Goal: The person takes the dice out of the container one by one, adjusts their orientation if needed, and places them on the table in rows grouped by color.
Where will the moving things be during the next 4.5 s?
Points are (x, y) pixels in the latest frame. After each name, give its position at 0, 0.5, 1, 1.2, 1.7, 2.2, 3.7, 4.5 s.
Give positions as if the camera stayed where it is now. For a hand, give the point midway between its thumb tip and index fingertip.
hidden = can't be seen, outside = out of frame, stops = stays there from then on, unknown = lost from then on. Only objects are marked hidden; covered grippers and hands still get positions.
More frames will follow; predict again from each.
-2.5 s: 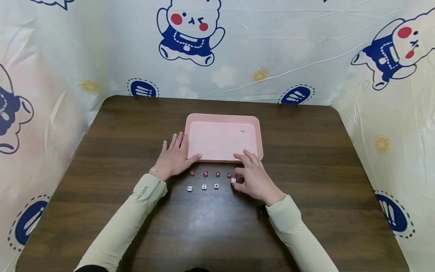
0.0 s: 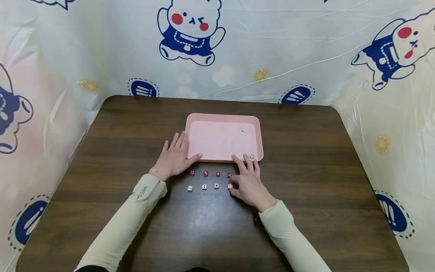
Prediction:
right hand: (225, 188) (224, 187) (223, 178) (228, 168) (240, 146) (243, 134) (239, 130) (238, 132)

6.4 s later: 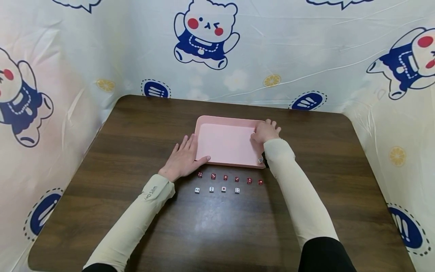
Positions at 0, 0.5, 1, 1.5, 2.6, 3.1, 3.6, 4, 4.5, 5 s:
white die: hidden hidden hidden hidden (258, 132) (255, 137) (254, 140) (253, 142) (254, 146) (254, 149)
right hand: (248, 136) (250, 136) (250, 137) (251, 137) (251, 137) (249, 141) (250, 144) (249, 146) (249, 148) (248, 151)

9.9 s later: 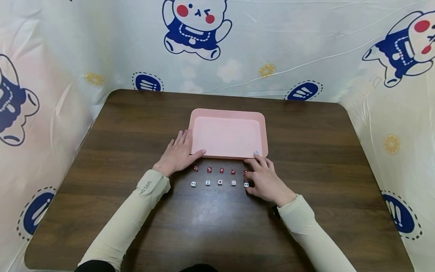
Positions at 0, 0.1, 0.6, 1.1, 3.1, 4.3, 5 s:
right hand: (241, 187) (241, 186) (244, 172) (254, 154) stops

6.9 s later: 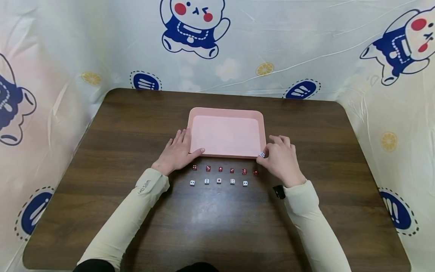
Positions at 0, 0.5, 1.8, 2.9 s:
white die: (262, 155) (262, 163) (259, 179) (256, 185)
right hand: (257, 159) (258, 167) (256, 182) (252, 187)

